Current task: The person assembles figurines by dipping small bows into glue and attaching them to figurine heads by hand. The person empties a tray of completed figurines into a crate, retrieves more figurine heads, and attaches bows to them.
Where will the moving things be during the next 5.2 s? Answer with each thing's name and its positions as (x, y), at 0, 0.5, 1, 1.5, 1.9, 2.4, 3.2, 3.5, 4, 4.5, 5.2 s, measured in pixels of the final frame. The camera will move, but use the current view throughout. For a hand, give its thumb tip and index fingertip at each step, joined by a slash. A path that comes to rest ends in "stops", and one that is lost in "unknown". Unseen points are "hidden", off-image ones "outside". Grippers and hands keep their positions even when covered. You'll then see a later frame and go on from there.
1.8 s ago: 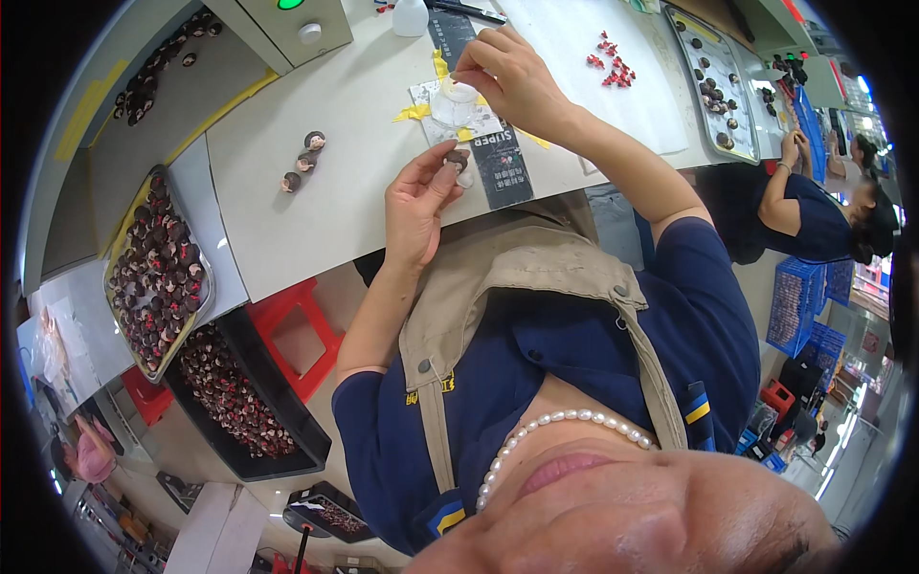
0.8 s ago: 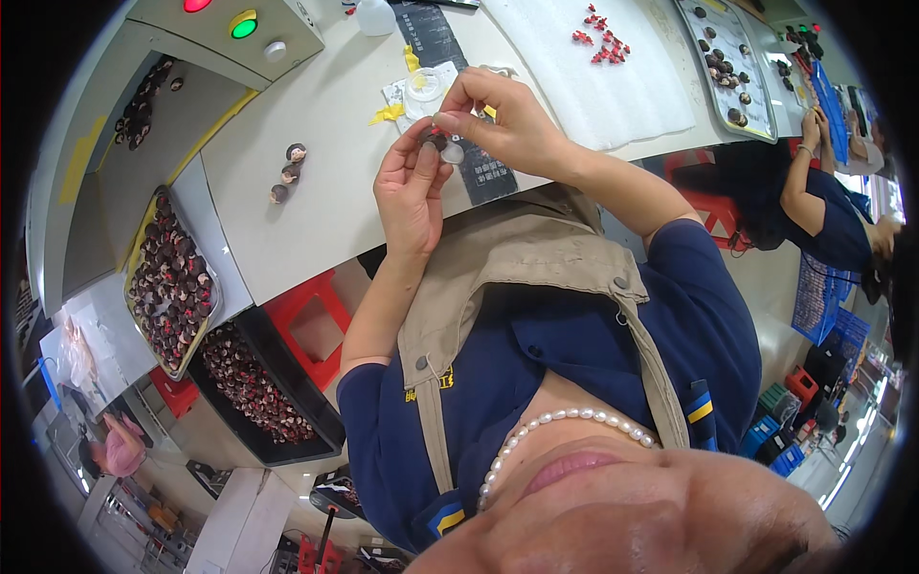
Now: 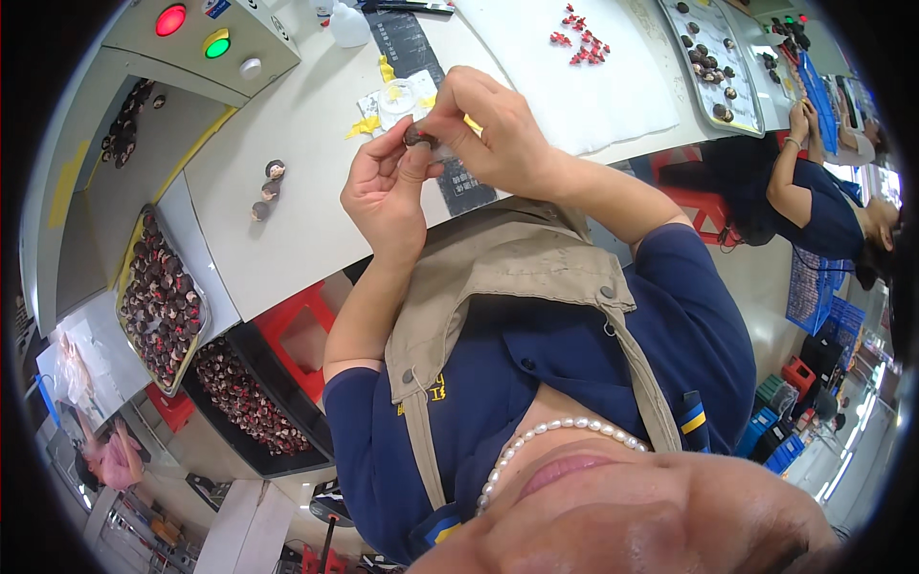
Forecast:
brown-haired figurine: (421, 136) (414, 128) (449, 116) (498, 108) (474, 110) (290, 147) hidden hidden hidden hidden hidden
brown-haired figurine: (274, 169) (274, 169) (274, 169) (274, 169) (274, 169) (274, 169) (274, 169) (272, 149) (408, 184) (403, 186) (412, 149)
small red bow: (427, 132) (431, 119) (435, 107) (485, 97) (461, 104) (287, 135) hidden hidden hidden hidden hidden
small red bow: hidden hidden hidden hidden hidden hidden hidden (515, 63) (411, 106) (372, 115) (400, 106)
left hand: (419, 147)/(404, 121) (403, 131)/(403, 109) (419, 109)/(458, 94) (473, 102)/(502, 89) (446, 113)/(479, 92) (293, 147)/(285, 131) (262, 185)/(247, 166) (270, 164)/(257, 145) (377, 194)/(377, 169) (360, 204)/(361, 181) (390, 160)/(386, 133)
right hand: (429, 121)/(441, 116) (419, 121)/(436, 113) (449, 137)/(452, 96) (501, 129)/(501, 90) (477, 130)/(478, 93) (578, 45)/(574, 33) (557, 23)/(554, 24) (518, 56)/(515, 65) (419, 99)/(418, 96) (374, 108)/(380, 99) (401, 97)/(405, 92)

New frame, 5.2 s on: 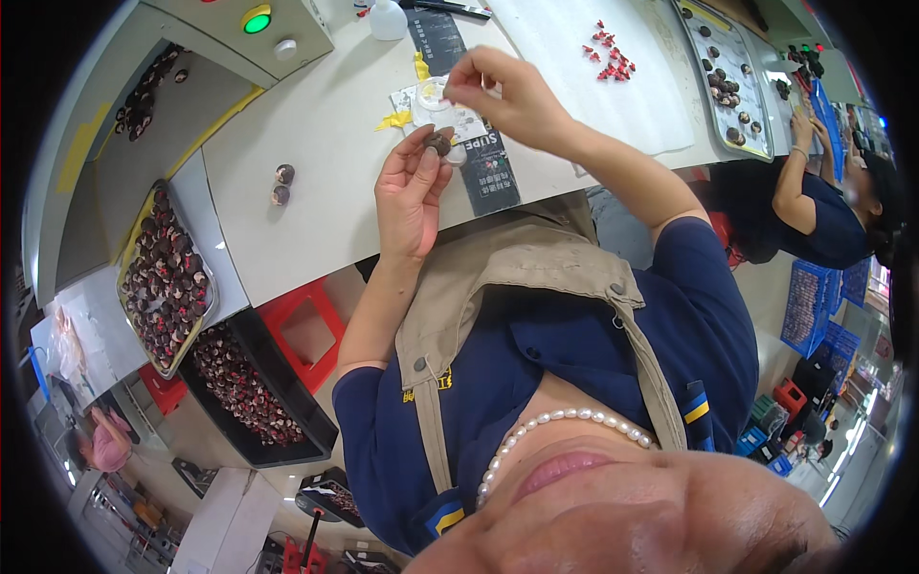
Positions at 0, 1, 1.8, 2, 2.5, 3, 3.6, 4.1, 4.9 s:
brown-haired figurine: (441, 145) (450, 130) (181, 225) hidden hidden hidden hidden hidden hidden
brown-haired figurine: (280, 195) (280, 195) (280, 195) (280, 195) (278, 200) (394, 188) (423, 179) (440, 151) (437, 142)
small red bow: (449, 100) (475, 129) (185, 223) hidden hidden hidden hidden hidden hidden
small red bow: hidden hidden hidden hidden (542, 75) (441, 102) (416, 104) (443, 112) (451, 139)
left hand: (432, 152)/(429, 126) (468, 140)/(451, 111) (196, 219)/(178, 215) (160, 254)/(146, 256) (285, 215)/(266, 199) (369, 205)/(371, 178) (404, 190)/(404, 166) (431, 159)/(430, 132) (445, 153)/(428, 128)
right hand: (452, 93)/(456, 89) (484, 119)/(495, 115) (614, 42)/(617, 38) (589, 40)/(596, 36) (546, 73)/(547, 69) (445, 93)/(445, 84) (425, 98)/(425, 93) (447, 102)/(453, 93) (456, 132)/(467, 128)

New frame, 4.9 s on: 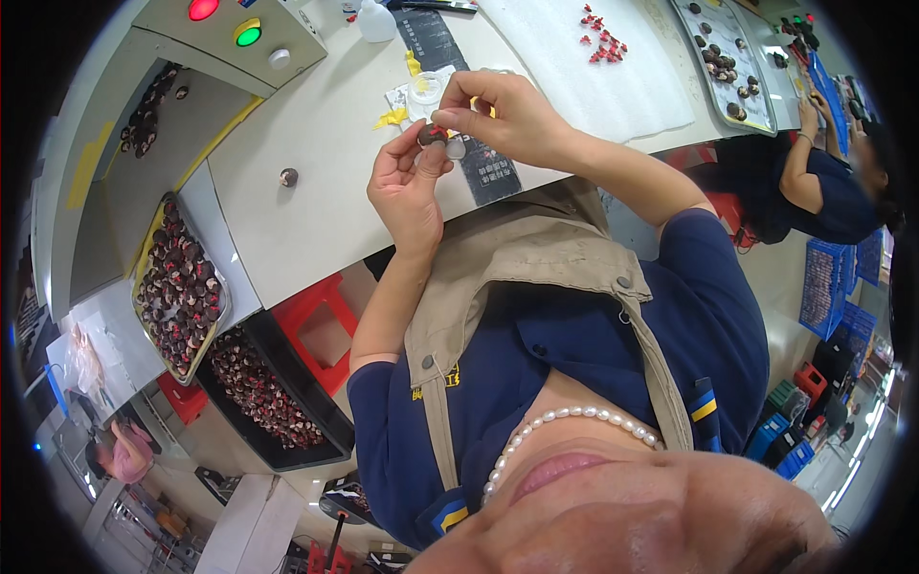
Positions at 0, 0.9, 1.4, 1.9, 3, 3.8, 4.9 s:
brown-haired figurine: (435, 138) (468, 113) (453, 118) (460, 114) hidden hidden hidden
brown-haired figurine: (289, 178) (289, 178) (289, 178) (289, 178) (285, 180) (418, 162) (427, 157)
small red bow: (438, 131) (481, 94) (460, 104) hidden hidden hidden hidden
small red bow: hidden hidden hidden hidden (545, 32) (433, 99) (403, 94)
left hand: (435, 145)/(418, 123) (468, 102)/(475, 82) (442, 102)/(479, 87) (454, 99)/(477, 89) (284, 189)/(265, 175) (389, 175)/(392, 149) (402, 169)/(402, 144)
right hand: (442, 122)/(454, 119) (495, 99)/(494, 83) (479, 126)/(473, 85) (485, 122)/(479, 72) (547, 32)/(553, 37) (440, 94)/(439, 87) (410, 82)/(413, 79)

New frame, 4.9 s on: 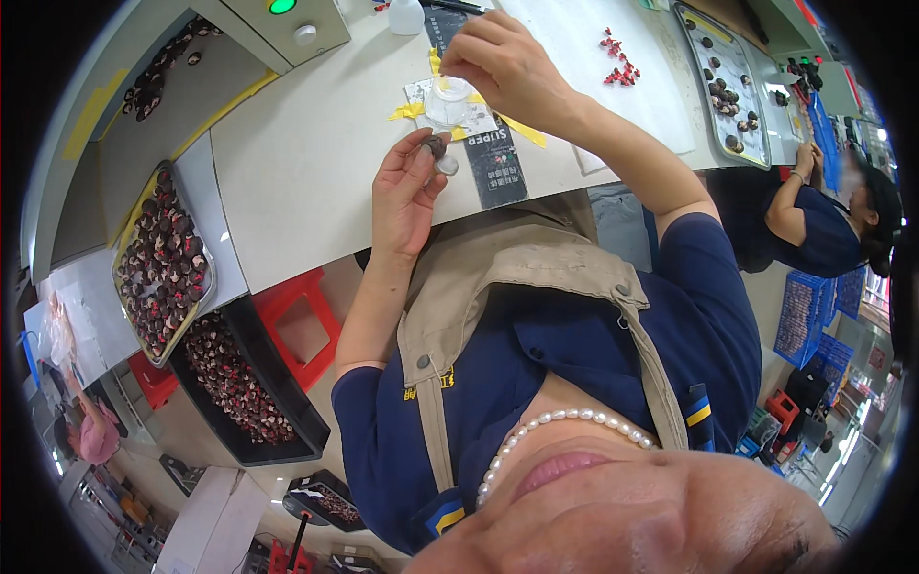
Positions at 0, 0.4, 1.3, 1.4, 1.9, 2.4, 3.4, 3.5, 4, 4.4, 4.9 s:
brown-haired figurine: (437, 151) (465, 131) (512, 95) (529, 87) (599, 79) (620, 115) (183, 429) hidden hidden hidden hidden
small red bow: (442, 76) (456, 96) (483, 117) (493, 112) (511, 101) hidden hidden hidden hidden hidden hidden
metal tray with yellow tape: (162, 263) (162, 263) (162, 263) (162, 263) (162, 263) (162, 263) (162, 263) (162, 263) (194, 287) (251, 374) (263, 402)
heap of figurines with red bows: (162, 263) (162, 263) (162, 263) (162, 263) (162, 263) (162, 263) (162, 263) (162, 263) (189, 308) (244, 411) (260, 467)
left hand: (424, 153)/(426, 129) (440, 139)/(441, 117) (472, 126)/(462, 104) (482, 124)/(471, 101) (495, 102)/(519, 89) (507, 119)/(525, 110) (175, 426)/(177, 421) (207, 439)/(211, 440) (206, 449)/(199, 418) (263, 499)/(250, 480) (284, 499)/(272, 485)
right hand: (452, 66)/(456, 62) (464, 89)/(467, 85) (486, 105)/(500, 104) (493, 108)/(509, 106) (517, 123)/(529, 87) (531, 146)/(540, 94) (196, 302)/(195, 279) (183, 298)/(184, 276) (204, 370)/(203, 348) (256, 458)/(247, 438) (262, 493)/(255, 477)

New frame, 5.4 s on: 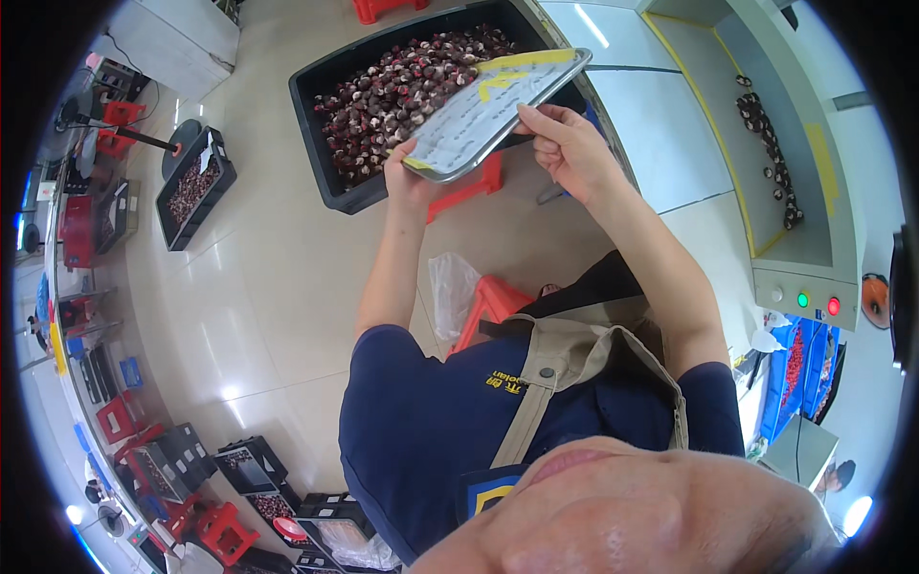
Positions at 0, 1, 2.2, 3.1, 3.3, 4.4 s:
metal tray with yellow tape: (491, 115) (536, 118) (613, 59) stops
bunch of brown-haired figurines: (767, 151) (767, 151) (763, 106) (790, 209) (794, 207) (761, 271)
left hand: (407, 139)/(428, 126) (543, 117)/(538, 91) (776, 95)/(771, 81) (815, 223)/(816, 211) (809, 223)/(807, 212) (797, 291)/(792, 284)
right hand: (524, 106)/(522, 113) (691, 210)/(672, 192) (743, 352)/(750, 346) (751, 365)/(758, 362) (751, 370)/(756, 367) (773, 310)/(795, 312)

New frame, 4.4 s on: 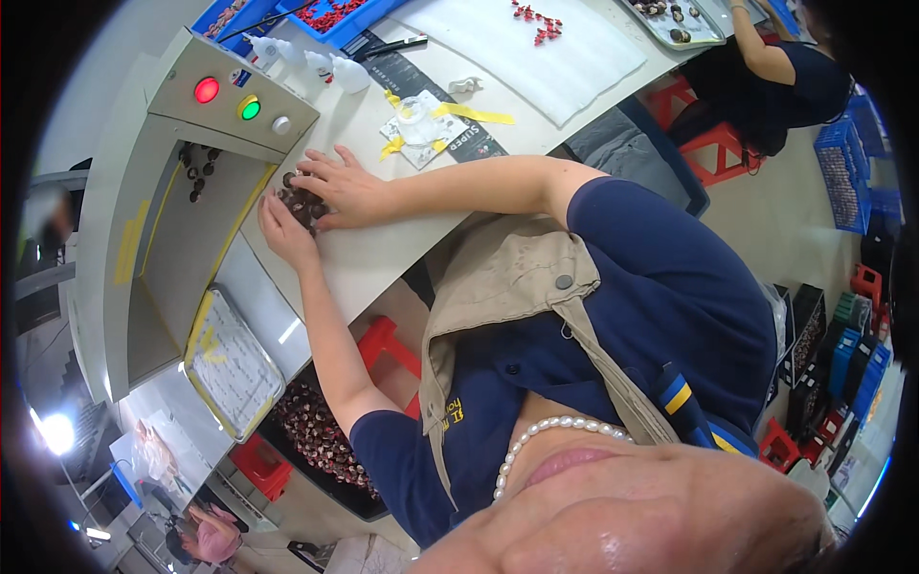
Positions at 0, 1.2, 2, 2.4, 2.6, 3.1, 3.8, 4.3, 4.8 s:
brown-haired figurine: hidden (341, 174) (350, 191) (439, 168) (446, 163) (447, 164) (436, 185) (431, 192) (433, 170)
small red bow: hidden hidden hidden (503, 10) (507, 10) (479, 39) (406, 126) (383, 141) (386, 122)
left hand: (272, 198)/(274, 188) (296, 244)/(277, 248) (361, 180)/(348, 170) (420, 171)/(419, 149) (424, 166)/(425, 147) (427, 161)/(424, 144) (408, 191)/(406, 173) (399, 200)/(398, 182) (407, 175)/(403, 157)
right hand: (322, 225)/(295, 182) outside (508, 12)/(507, 9) (504, 9)/(509, 7) (507, 8)/(511, 5) (490, 32)/(477, 35) (406, 120)/(408, 114) (380, 128)/(382, 125) (388, 116)/(388, 112)

